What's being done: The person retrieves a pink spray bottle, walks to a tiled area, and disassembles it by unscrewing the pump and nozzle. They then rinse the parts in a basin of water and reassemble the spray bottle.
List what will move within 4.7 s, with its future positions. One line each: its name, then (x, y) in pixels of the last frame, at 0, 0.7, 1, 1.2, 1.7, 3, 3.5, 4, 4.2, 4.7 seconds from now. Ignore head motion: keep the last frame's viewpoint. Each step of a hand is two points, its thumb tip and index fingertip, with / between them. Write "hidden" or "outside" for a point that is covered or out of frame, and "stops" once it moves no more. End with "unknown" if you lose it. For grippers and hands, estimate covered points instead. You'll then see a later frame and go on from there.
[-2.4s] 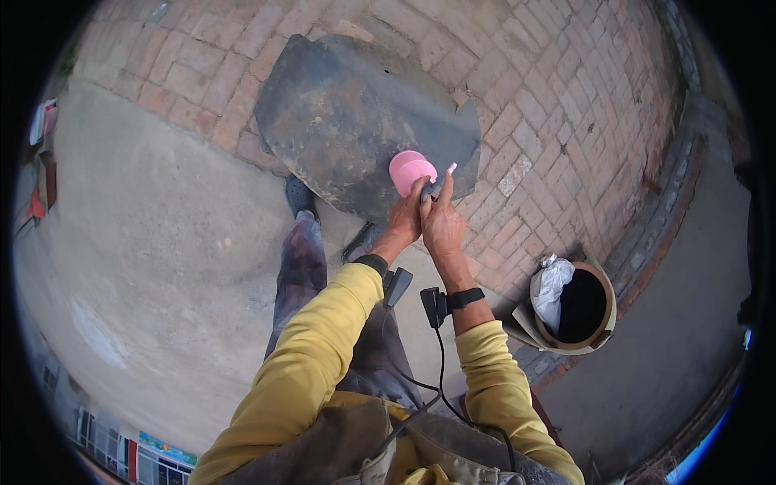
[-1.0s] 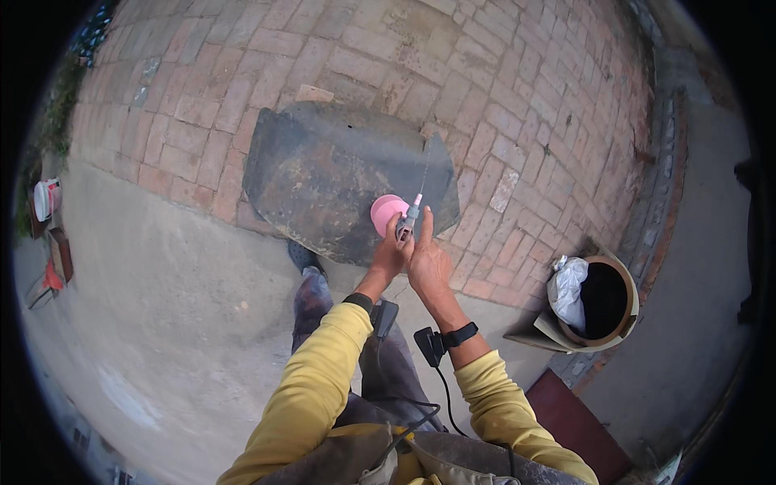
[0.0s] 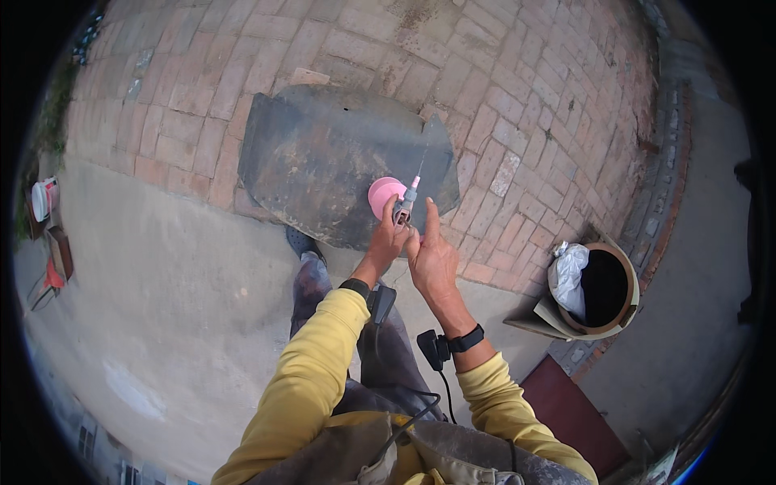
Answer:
left hand: (406, 225)/(393, 194) (405, 225)/(397, 197) (407, 226)/(392, 193) (407, 223)/(391, 193) (398, 222)/(377, 192) (395, 214)/(378, 190) (370, 222)/(363, 189) (389, 223)/(381, 196) (397, 231)/(387, 198) (396, 229)/(381, 196)
right hand: (412, 233)/(436, 198) (395, 216)/(416, 185) (406, 243)/(424, 208) (395, 219)/(408, 195) (388, 236)/(402, 204) (386, 219)/(391, 215) (392, 237)/(398, 234) (391, 224)/(397, 222) (392, 221)/(400, 218) (397, 232)/(405, 231)

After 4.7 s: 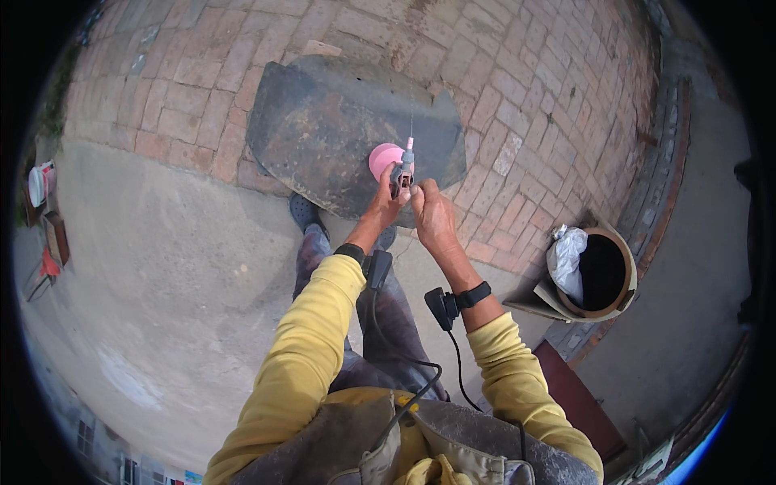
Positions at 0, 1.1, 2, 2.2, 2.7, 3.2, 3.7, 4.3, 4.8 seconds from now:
left hand: (408, 194)/(393, 162) (388, 182)/(402, 154) (386, 181)/(392, 150) (361, 174)/(359, 162) (409, 199)/(406, 196) (396, 198)/(391, 193) (393, 195)/(391, 190) (388, 194)/(387, 189) (387, 198)/(389, 190)
right hand: (413, 191)/(420, 192) (394, 195)/(413, 169) (393, 199)/(415, 166) (429, 191)/(430, 179) (400, 191)/(409, 182) (399, 198)/(410, 195) (396, 203)/(403, 199) (391, 198)/(397, 193) (397, 204)/(402, 202)

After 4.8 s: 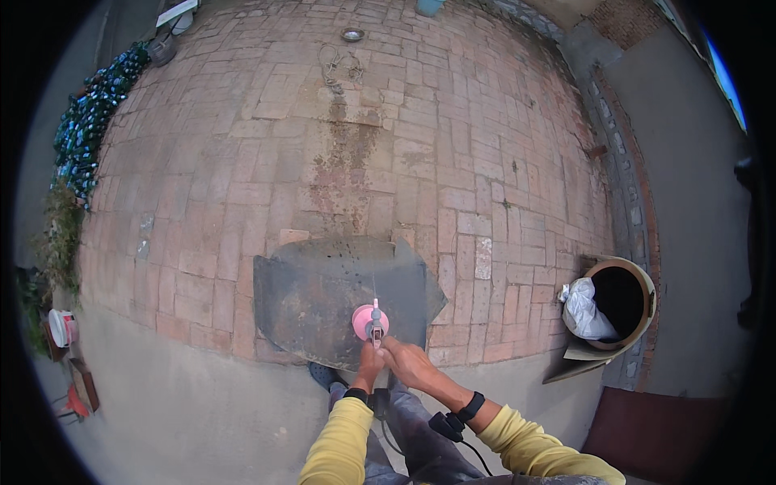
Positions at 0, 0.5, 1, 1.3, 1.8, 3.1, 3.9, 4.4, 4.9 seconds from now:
pink pump spray bottle: (370, 323) (371, 323) (380, 331) (378, 333) (376, 332) (175, 464) hidden hidden hidden
left hand: (383, 346)/(383, 339) (385, 345)/(382, 341) (380, 351)/(378, 347) (382, 351)/(382, 349) (388, 351)/(386, 346) (185, 458)/(194, 452) unknown
right hand: (382, 353)/(387, 349) (384, 352)/(387, 350) (382, 352)/(383, 351) (376, 347)/(380, 348) (377, 346)/(381, 344) outside/(166, 482) unknown

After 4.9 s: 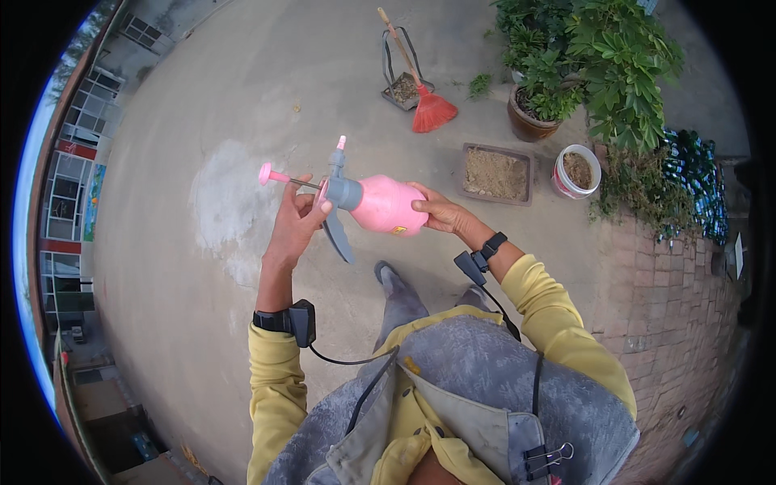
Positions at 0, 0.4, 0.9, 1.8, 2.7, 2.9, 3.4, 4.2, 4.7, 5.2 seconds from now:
pink pump spray bottle: (373, 202) (284, 127) (268, 59) outside outside outside outside outside outside outside
left hand: (333, 204)/(317, 179) (249, 114)/(248, 113) (241, 55)/(240, 60) outside outside outside outside outside outside outside
right hand: (413, 204)/(395, 190) (314, 119)/(314, 121) (286, 49)/(287, 58) outside outside outside outside outside outside outside

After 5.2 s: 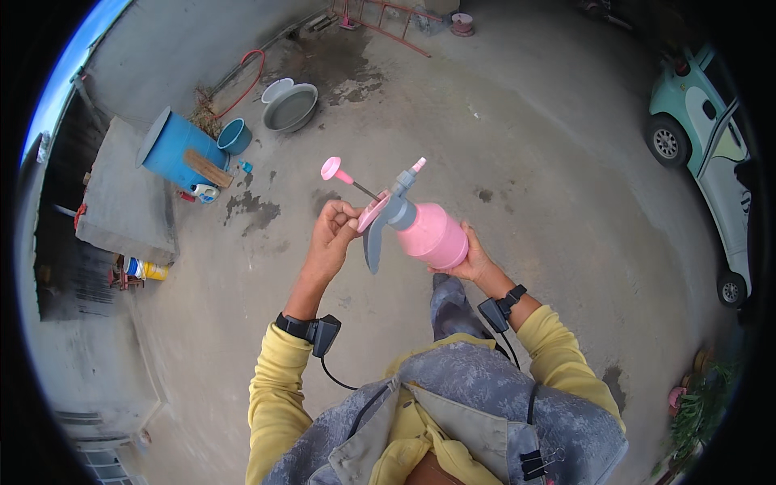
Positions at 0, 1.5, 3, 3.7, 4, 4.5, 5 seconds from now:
pink pump spray bottle: (421, 229) (334, 50) (331, 88) (332, 85) stops
left hand: (355, 216)/(359, 201) (311, 35)/(308, 40) (322, 72)/(321, 76) (319, 82)/(319, 83) (331, 83)/(328, 78) (289, 105)/(287, 109) (318, 79)/(321, 79)
right hand: (463, 221)/(433, 226) (343, 30)/(342, 38) (334, 79)/(336, 84) (326, 76)/(330, 75) stops

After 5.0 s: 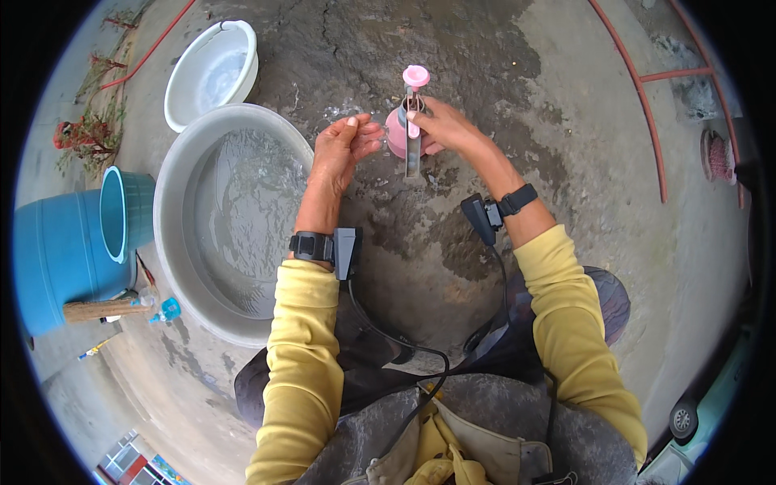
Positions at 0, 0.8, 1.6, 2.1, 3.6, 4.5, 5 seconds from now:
left hand: (351, 120)/(364, 120) (270, 155)/(285, 157) (412, 106)/(443, 107) (257, 198)/(265, 196) (245, 208)/(253, 209) (397, 131)/(395, 117) (375, 104)/(377, 100)
right hand: (409, 114)/(412, 113) (448, 110)/(434, 114) (453, 114)/(440, 98) (471, 114)/(459, 112) (432, 64)/(417, 76) (418, 104)/(430, 93) (431, 100)/(427, 109)

